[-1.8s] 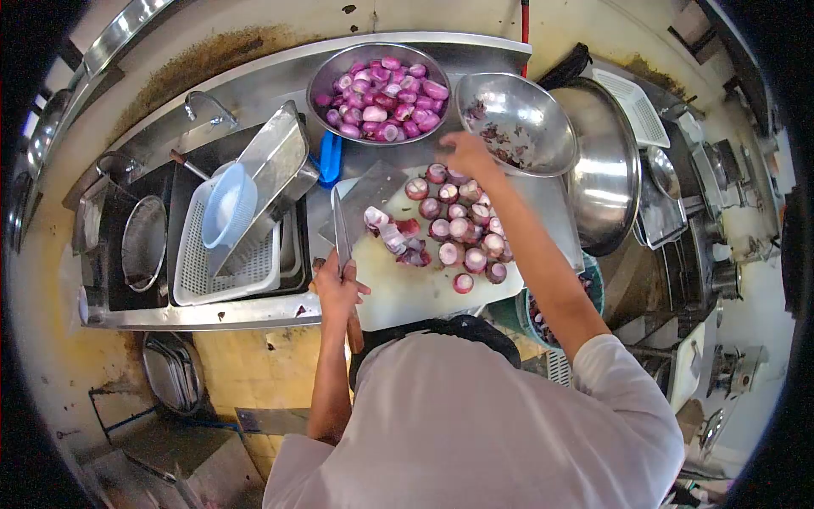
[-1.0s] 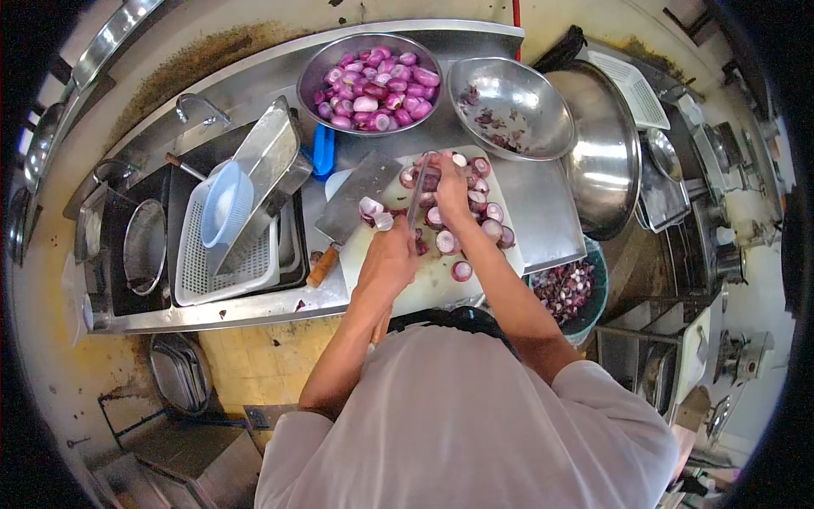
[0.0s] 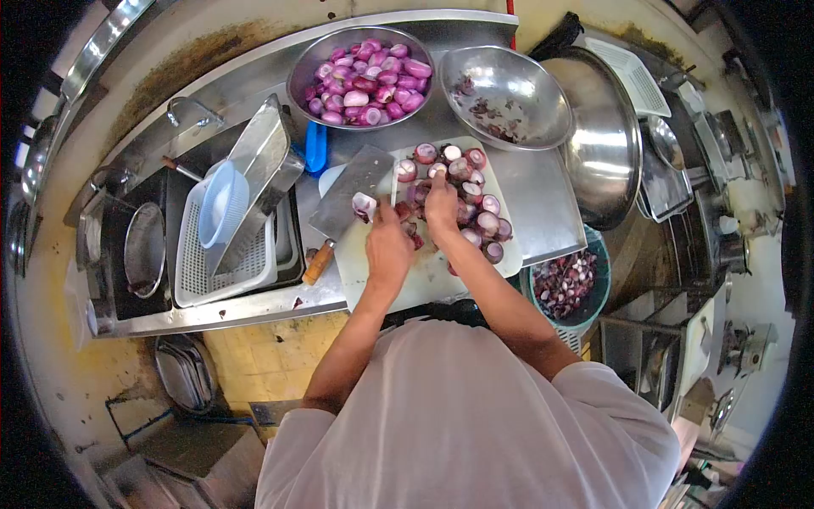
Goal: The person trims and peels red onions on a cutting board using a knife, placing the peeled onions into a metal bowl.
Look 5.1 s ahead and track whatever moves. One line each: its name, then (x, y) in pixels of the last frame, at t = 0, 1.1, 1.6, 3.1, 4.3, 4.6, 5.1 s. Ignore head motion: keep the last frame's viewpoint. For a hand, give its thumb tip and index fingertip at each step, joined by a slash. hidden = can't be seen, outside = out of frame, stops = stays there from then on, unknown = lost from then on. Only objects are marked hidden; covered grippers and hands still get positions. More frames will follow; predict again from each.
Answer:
wooden-handled kitchen knife: (392, 214) (371, 206) (339, 208) (371, 230) (397, 209) (372, 210) (389, 207)
red onion: (420, 192) (427, 205) (431, 216) hidden hidden hidden hidden
red onion: (425, 153) (425, 153) (425, 153) (422, 168) (414, 192) (414, 197) (407, 202)
left hand: (398, 221)/(392, 213) (377, 207)/(376, 213) (351, 209)/(352, 208) (380, 232)/(379, 227) (408, 218)/(400, 216) (381, 215)/(374, 209) (396, 214)/(393, 208)
right hand: (439, 168)/(431, 187) (425, 210)/(418, 192) (442, 223)/(426, 200) (438, 141)/(414, 156) (431, 166)/(414, 179) (436, 172)/(424, 178) (424, 174)/(410, 188)

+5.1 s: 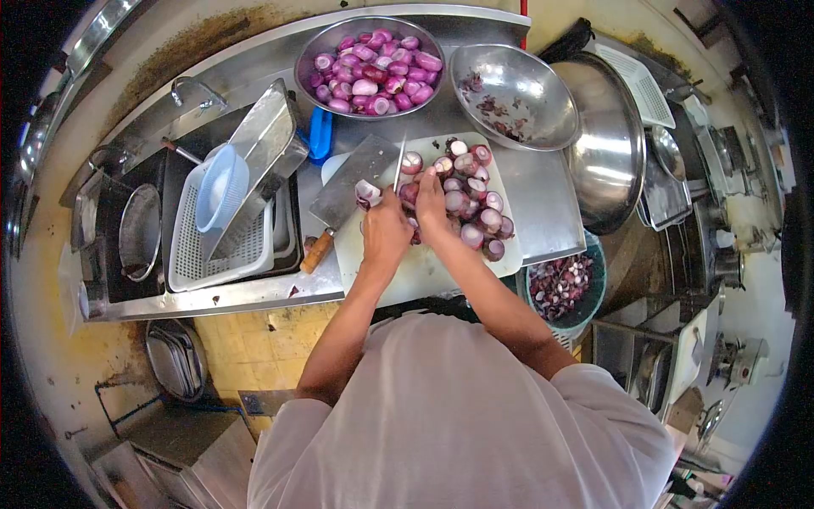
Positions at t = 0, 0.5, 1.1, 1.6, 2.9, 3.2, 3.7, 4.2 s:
wooden-handled kitchen knife: (394, 197) (375, 196) (378, 195) (387, 197) (393, 205) (392, 203) (384, 201) (355, 201)
red onion: (412, 193) (414, 193) (413, 195) (410, 200) (414, 209) (417, 211) (421, 209) (432, 197)
left hand: (401, 205)/(398, 198) (387, 197)/(384, 204) (383, 207)/(385, 195) (391, 214)/(390, 193) (394, 217)/(392, 209) (392, 219)/(392, 212) (386, 210)/(386, 203) (355, 208)/(353, 203)
right hand: (431, 167)/(415, 180) (417, 194)/(411, 186) (421, 194)/(413, 184) (410, 207)/(410, 186) (412, 225)/(414, 192) (413, 221)/(409, 195) (414, 219)/(410, 195) (452, 182)/(418, 190)

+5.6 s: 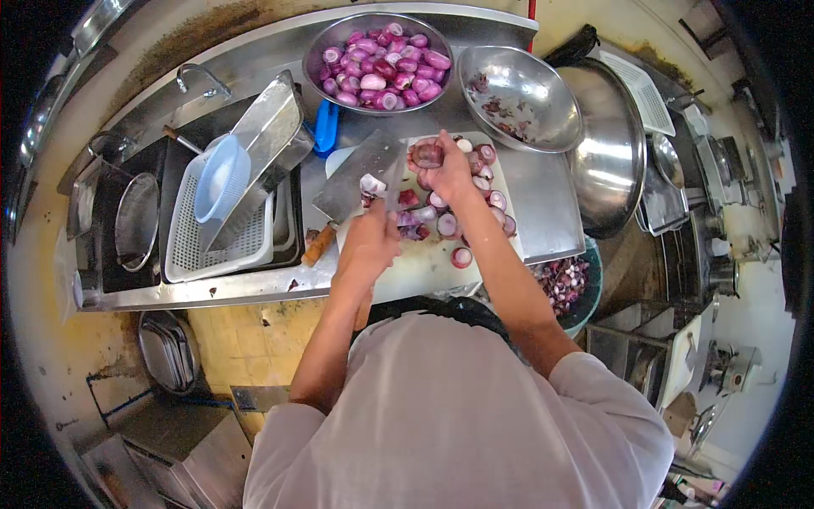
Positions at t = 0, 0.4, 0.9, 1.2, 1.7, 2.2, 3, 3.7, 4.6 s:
wooden-handled kitchen knife: (384, 216) (411, 215) (411, 201) (410, 192) (392, 183) (395, 183) (400, 184) (402, 188) (396, 195)
red onion: (427, 155) (431, 154) (427, 165) (424, 169) (426, 171) (417, 172) (418, 179) (420, 178) (415, 185)
left hand: (394, 219)/(391, 216) (418, 212)/(413, 218) (418, 196)/(412, 202) (414, 202)/(411, 194) (399, 185)/(394, 178) (400, 189)/(395, 179) (403, 187)/(399, 183) (404, 189)/(403, 187) (401, 196)/(400, 196)
right hand: (440, 132)/(418, 143) (450, 133)/(447, 130) (441, 148)/(441, 145) (440, 154)/(438, 155) (444, 157)/(440, 155) (438, 153)/(430, 155) (438, 161)/(427, 165) (440, 155)/(436, 157) (425, 167)/(431, 163)

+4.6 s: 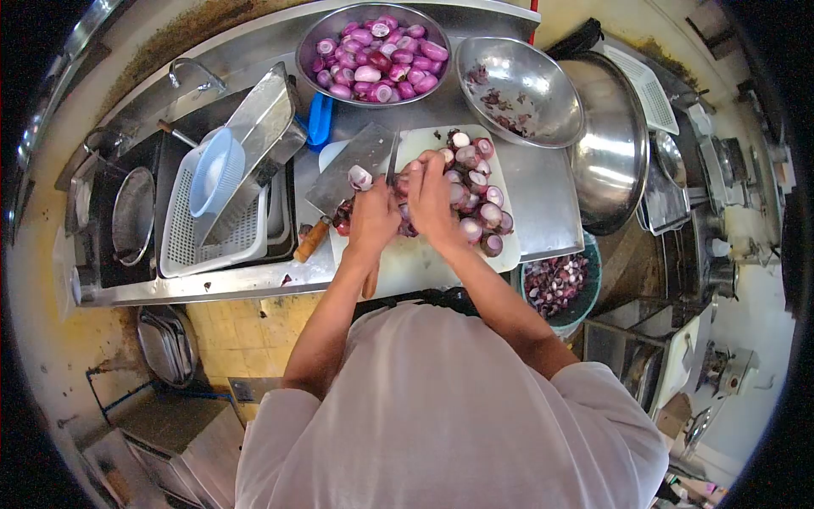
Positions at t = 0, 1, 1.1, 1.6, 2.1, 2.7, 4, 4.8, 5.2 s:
wooden-handled kitchen knife: (388, 191) (404, 193) (403, 192) (393, 187) (371, 189) (363, 184) (349, 197) (349, 215) (411, 208)
red onion: (407, 181) (419, 180) (417, 180) (415, 184) (415, 187) (428, 193) hidden hidden hidden
left hand: (393, 192)/(392, 192) (404, 206)/(402, 194) (405, 202)/(401, 188) (398, 192)/(393, 191) (381, 185)/(375, 188) (370, 179)/(372, 176) (354, 200)/(353, 172) (355, 222)/(357, 215) (409, 221)/(408, 212)
right hand: (417, 163)/(424, 158) (432, 166)/(434, 158) (433, 166)/(437, 157) (435, 169)/(437, 164) (421, 188)/(418, 174) (431, 189)/(420, 174) (456, 56)/(435, 57) (456, 128)/(437, 133) (458, 134)/(438, 143)

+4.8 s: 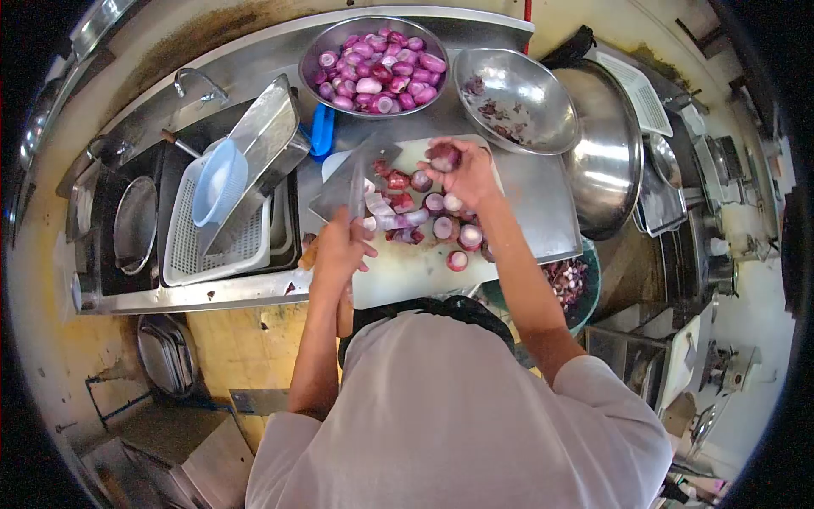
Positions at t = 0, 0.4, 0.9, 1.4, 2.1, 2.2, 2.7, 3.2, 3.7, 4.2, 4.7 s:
wooden-handled kitchen knife: (354, 223) (414, 215) (411, 207) (406, 205) (396, 205) (404, 208) (406, 208) (388, 201) (373, 200) (371, 202) (394, 205)
red onion: (444, 157) (436, 164) (427, 183) (420, 192) (416, 198) (421, 198) (420, 198) (408, 195) (423, 199) (424, 199) (420, 204)
left hand: (360, 229)/(361, 222) (413, 227)/(411, 218) (414, 209)/(408, 206) (408, 221)/(401, 207) (400, 212)/(397, 209) (407, 210)/(405, 203) (409, 213)/(408, 201) (395, 208)/(393, 207) (385, 194)/(386, 194) (375, 207)/(378, 196) (389, 220)/(395, 193)
right hand: (456, 136)/(438, 142) (458, 143)/(438, 152) (448, 161)/(427, 173) (440, 164)/(427, 175) (447, 169)/(427, 180) (445, 167)/(427, 180) (444, 170)/(425, 180) (407, 185)/(406, 185) (425, 199)/(419, 179) (435, 201)/(418, 185) (414, 218)/(416, 195)

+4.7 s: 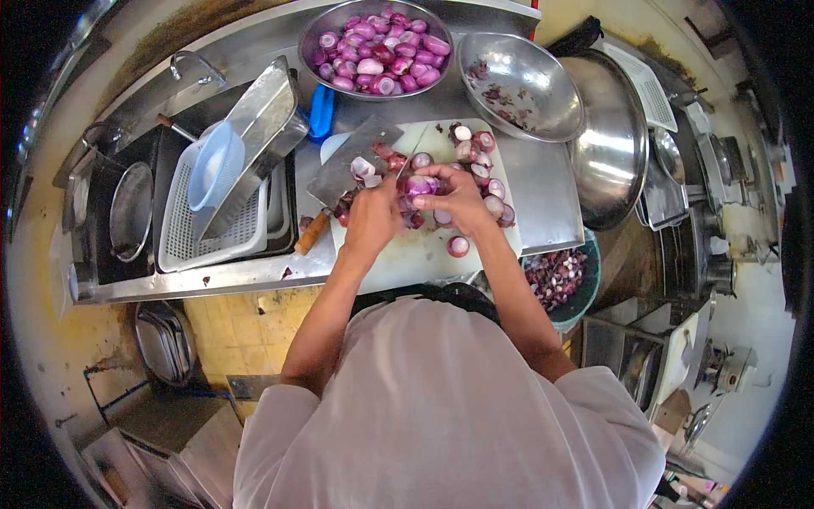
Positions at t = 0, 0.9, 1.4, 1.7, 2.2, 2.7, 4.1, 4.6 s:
wooden-handled kitchen knife: (394, 188) (367, 179) (384, 184) (369, 185) (394, 191) (367, 189) (409, 201) (415, 194)
red onion: (421, 187) (427, 188) (435, 181) (434, 181) (434, 182) (448, 172) hidden hidden
red onion: (421, 162) (421, 162) (421, 162) (421, 162) (421, 162) (421, 162) (443, 150) (431, 164)
left hand: (389, 203)/(395, 176) (374, 187)/(372, 180) (393, 186)/(397, 175) (383, 179)/(388, 170) (408, 194)/(414, 182) (377, 188)/(379, 183) (410, 208)/(408, 205) (415, 202)/(412, 198)
right hand: (415, 202)/(417, 178) (437, 192)/(420, 170) (412, 195)/(423, 182) (415, 197)/(420, 177) (411, 202)/(422, 181) (433, 180)/(431, 171) (471, 121)/(447, 124) (450, 137)/(434, 143)

